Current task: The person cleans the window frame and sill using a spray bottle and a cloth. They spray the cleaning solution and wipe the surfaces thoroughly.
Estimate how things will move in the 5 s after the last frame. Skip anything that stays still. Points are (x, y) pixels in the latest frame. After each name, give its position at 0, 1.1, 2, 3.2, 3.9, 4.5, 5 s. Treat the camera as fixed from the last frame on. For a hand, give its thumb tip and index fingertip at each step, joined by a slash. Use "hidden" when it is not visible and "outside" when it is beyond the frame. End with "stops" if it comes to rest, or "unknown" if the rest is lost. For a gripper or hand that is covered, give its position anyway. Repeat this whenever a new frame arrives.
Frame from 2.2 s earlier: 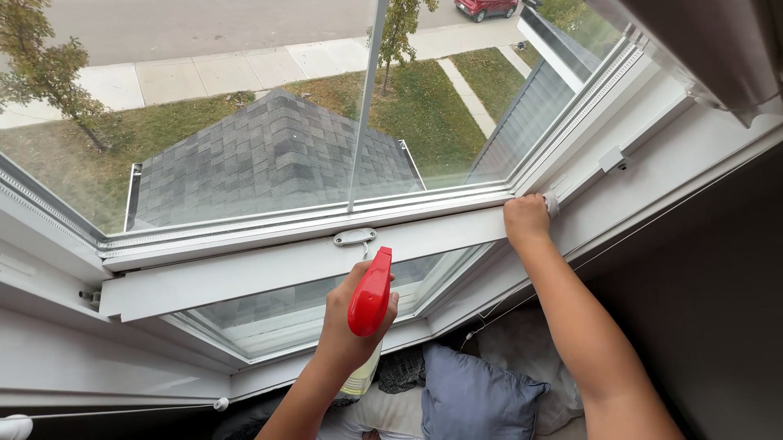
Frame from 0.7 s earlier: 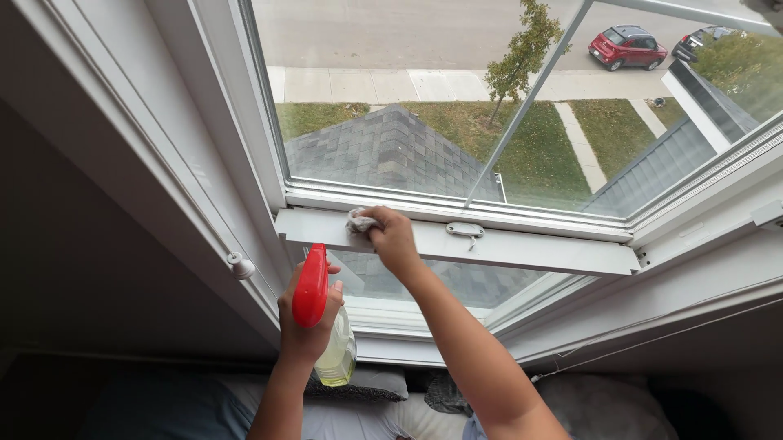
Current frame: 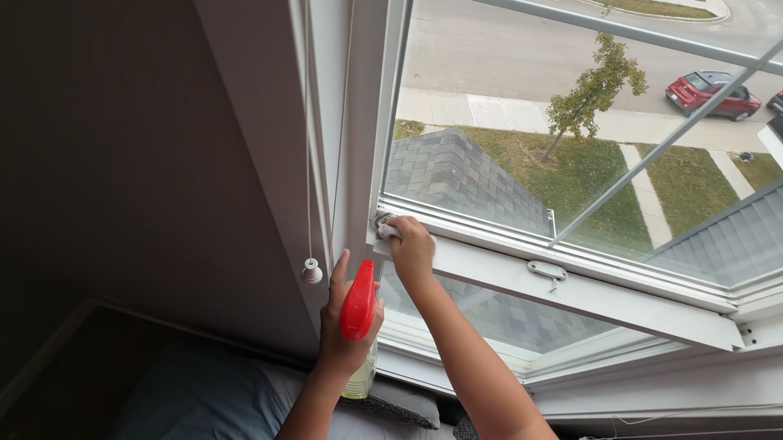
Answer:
spray bottle with red trigger head: (360, 328) (460, 410) (460, 394) (704, 430) outside outside outside
crumpled grey-white cloth: (387, 226) (524, 307) outside outside outside outside outside
left hand: (380, 303)/(344, 252) (479, 379)/(457, 323) (479, 397)/(476, 359) (746, 423)/(722, 366) outside outside outside
right hand: (400, 238)/(394, 223) (541, 294)/(535, 283) outside outside outside outside outside

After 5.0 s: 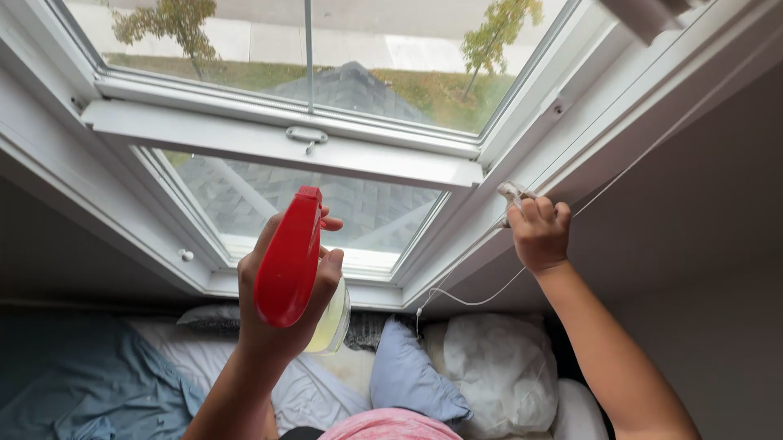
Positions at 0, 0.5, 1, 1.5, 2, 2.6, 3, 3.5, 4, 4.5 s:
spray bottle with red trigger head: (303, 275) (185, 298) (213, 257) (169, 233) (158, 240) (191, 263) (216, 232) (183, 227) (179, 220) (203, 181)
crumpled grey-white cloth: (513, 199) (467, 234) (461, 179) (469, 237) (454, 272) (351, 235) (295, 225) (323, 134) (294, 143) (271, 143)
left hand: (335, 256)/(323, 209) (218, 271)/(199, 227) (237, 232)/(227, 200) (186, 207)/(174, 180) (179, 218)/(174, 191) (221, 249)/(224, 225) (241, 218)/(247, 195) (208, 209)/(202, 183) (208, 204)/(200, 176) (238, 163)/(211, 128)
right hand: (515, 208)/(512, 208) (472, 237)/(468, 231) (468, 166)/(475, 167) (486, 227)/(486, 232) (478, 272)/(479, 278) (376, 235)/(380, 221) (291, 217)/(286, 218) (316, 135)/(330, 132) (285, 152)/(293, 142) (265, 141)/(277, 133)

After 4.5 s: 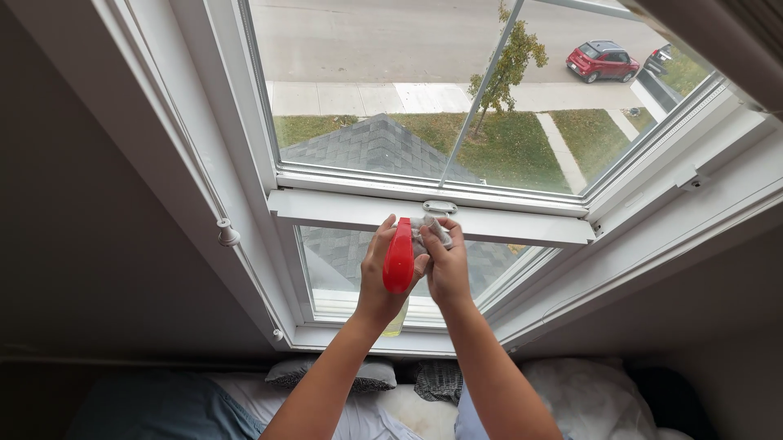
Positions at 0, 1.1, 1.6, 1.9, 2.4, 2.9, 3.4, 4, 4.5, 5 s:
spray bottle with red trigger head: (396, 276) (330, 318) (350, 301) (360, 301) (372, 297) (377, 243) (368, 177) (367, 163) (364, 168) (355, 187)
crumpled grey-white cloth: (433, 232) (355, 289) (378, 279) (390, 281) (404, 276) (426, 217) (412, 213) (401, 207) (407, 213) (398, 235)
left hand: (426, 258)/(402, 228) (347, 293)/(328, 264) (369, 285)/(353, 257) (376, 282)/(359, 252) (388, 277)/(366, 250) (413, 208)/(390, 176) (392, 139)/(375, 131) (403, 165)/(354, 121) (381, 212)/(328, 176) (383, 294)/(349, 229)
right hand: (431, 231)/(435, 222) (476, 283)/(523, 246) (495, 282)/(542, 243) (498, 282)/(546, 242) (461, 295)/(484, 244) (419, 226)/(423, 195) (409, 220)/(419, 205) (398, 218)/(407, 192) (406, 239)/(405, 226) (502, 262)/(515, 220)

